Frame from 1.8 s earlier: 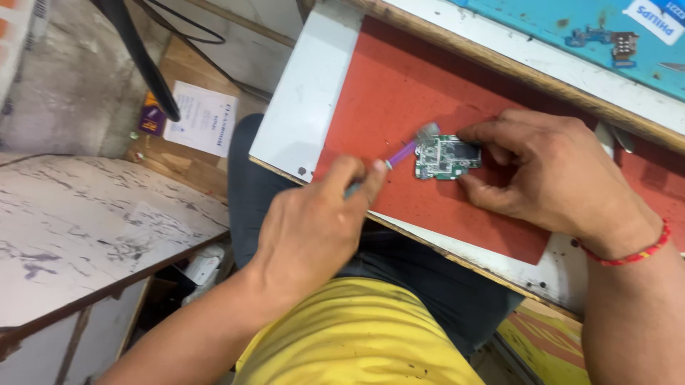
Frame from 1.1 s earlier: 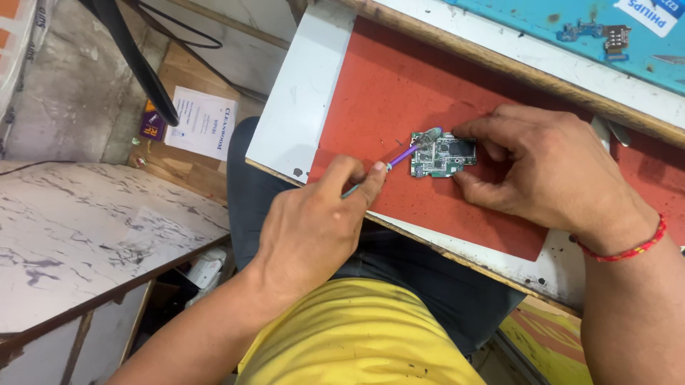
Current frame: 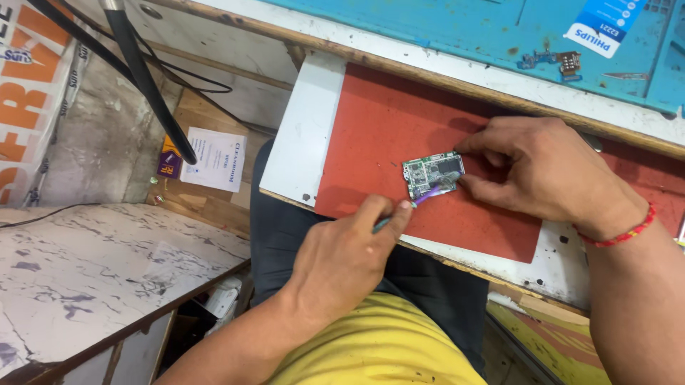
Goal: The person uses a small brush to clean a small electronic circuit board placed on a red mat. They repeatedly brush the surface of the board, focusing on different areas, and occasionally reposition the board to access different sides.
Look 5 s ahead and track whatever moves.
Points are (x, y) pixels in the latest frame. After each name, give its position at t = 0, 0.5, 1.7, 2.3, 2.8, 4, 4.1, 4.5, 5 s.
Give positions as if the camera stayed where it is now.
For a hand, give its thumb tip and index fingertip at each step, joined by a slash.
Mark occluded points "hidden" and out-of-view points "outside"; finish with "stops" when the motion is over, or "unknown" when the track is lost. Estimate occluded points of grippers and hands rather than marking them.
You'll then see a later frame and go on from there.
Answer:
purple toothbrush: (421, 199) (409, 199) (389, 189) (412, 206) (389, 191) (385, 182) (396, 200) (381, 179) (393, 201)
left hand: (380, 227)/(403, 199) (376, 222)/(394, 195) (361, 227)/(377, 199) (380, 227)/(395, 205) (360, 221)/(376, 199) (358, 219)/(374, 193) (364, 225)/(379, 204) (368, 215)/(372, 208) (364, 225)/(375, 211)
right hand: (466, 185)/(464, 155) (451, 196)/(473, 165) (458, 186)/(443, 152) (447, 193)/(441, 151) stops

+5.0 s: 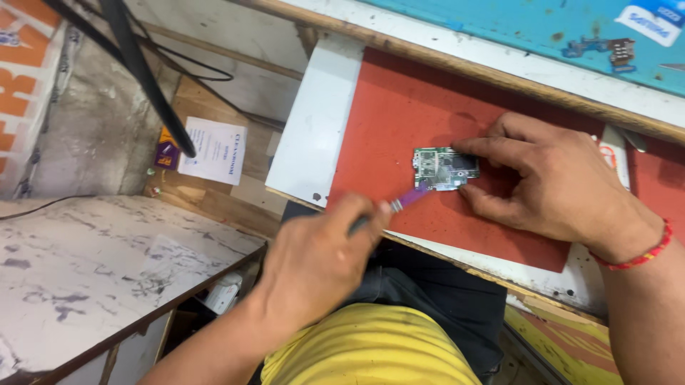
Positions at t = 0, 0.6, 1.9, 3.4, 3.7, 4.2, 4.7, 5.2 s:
purple toothbrush: (407, 199) (400, 178) (413, 200) (394, 175) (398, 184) (403, 194) (410, 203) (412, 203)

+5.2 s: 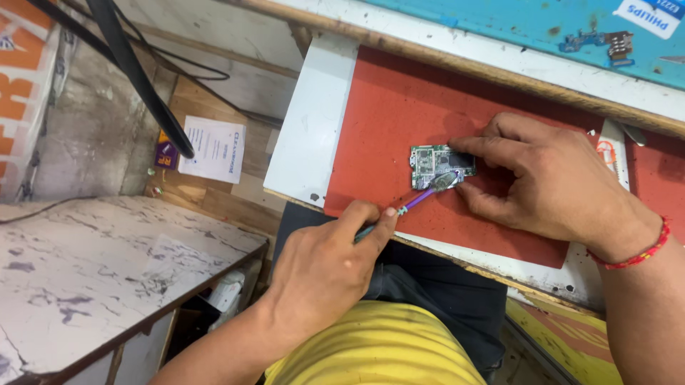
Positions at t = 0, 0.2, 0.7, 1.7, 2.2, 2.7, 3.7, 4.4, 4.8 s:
purple toothbrush: (413, 202) (414, 201) (421, 204) (395, 178) (396, 178) (395, 178) (398, 170) (402, 191) (415, 202)
left hand: (373, 226)/(384, 206) (378, 232)/(392, 209) (379, 229)/(394, 207) (364, 212)/(375, 189) (370, 213)/(378, 189) (367, 218)/(377, 195) (380, 213)/(387, 197) (372, 219)/(380, 197) (372, 228)/(387, 206)
right hand: (468, 193)/(459, 147) (467, 195)/(460, 148) (469, 196)/(460, 148) (464, 187)/(464, 143) (470, 191)/(470, 147) (468, 196)/(466, 160) (473, 179)/(466, 150) stops

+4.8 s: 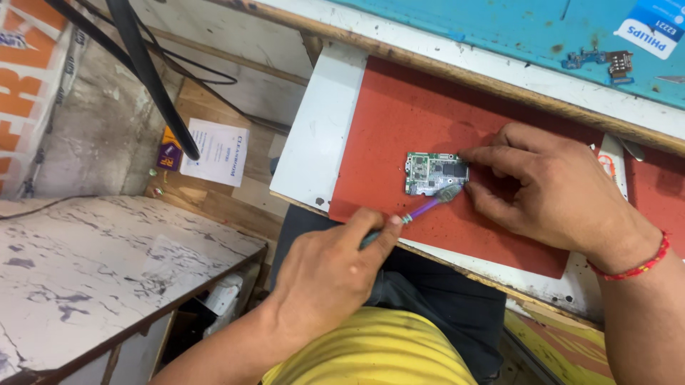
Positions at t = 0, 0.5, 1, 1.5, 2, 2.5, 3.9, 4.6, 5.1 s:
purple toothbrush: (418, 211) (414, 208) (412, 207) (405, 201) (397, 194) (391, 187) (401, 201) stops
left hand: (376, 235)/(391, 213) (376, 229)/(388, 209) (380, 230)/(382, 220) (369, 225)/(384, 206) (365, 222)/(377, 206) (363, 217)/(369, 200) (367, 225)/(377, 210) stops

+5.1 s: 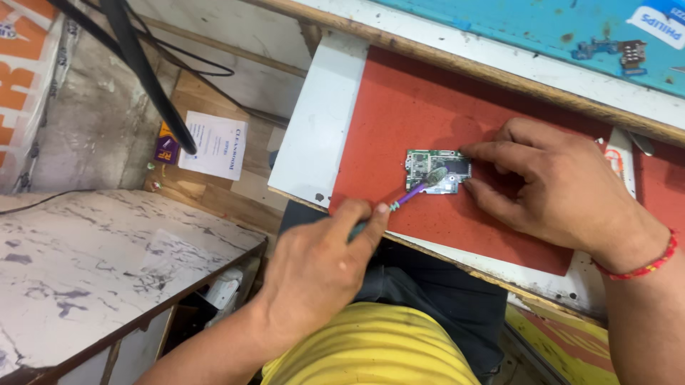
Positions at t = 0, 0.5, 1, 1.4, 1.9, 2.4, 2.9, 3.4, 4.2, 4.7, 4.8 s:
purple toothbrush: (406, 198) (415, 203) (415, 201) (412, 203) (413, 208) (410, 209) (403, 201) (416, 210) (418, 204) (418, 215) (412, 206)
left hand: (369, 221)/(380, 202) (378, 226)/(384, 213) (377, 225)/(395, 200) (375, 229)/(390, 209) (370, 233)/(388, 210) (368, 233)/(384, 210) (364, 230)/(378, 206) (373, 236)/(389, 213) (383, 227)/(391, 209) (376, 243)/(391, 222) (383, 245)/(393, 220)

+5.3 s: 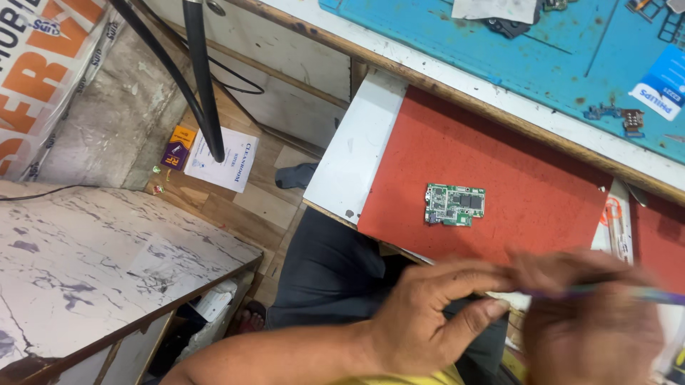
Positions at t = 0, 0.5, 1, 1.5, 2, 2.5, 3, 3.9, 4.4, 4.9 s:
purple toothbrush: (573, 291) (469, 217) (467, 221) (475, 215) (495, 208) (480, 226) (464, 219) (458, 225) (480, 215) (487, 205)
small green circuit board: (454, 204) (460, 195) (462, 196) (462, 199) (464, 196) (466, 203) (474, 201) (478, 202) (473, 207) (471, 210)
left hand: (496, 308)/(491, 296) (458, 227)/(437, 174) (447, 229)/(433, 187) (449, 230)/(435, 188) (450, 230)/(437, 191) (448, 232)/(439, 191) (456, 232)/(440, 195) (459, 238)/(438, 198) stops
right hand: (628, 289)/(587, 255) (502, 279)/(482, 220) (506, 283)/(482, 219) (510, 268)/(496, 212) (536, 283)/(519, 216) (528, 311)/(500, 238) (506, 293)/(479, 226) (504, 281)/(475, 225) (518, 280)/(497, 225) (524, 267)/(506, 213)

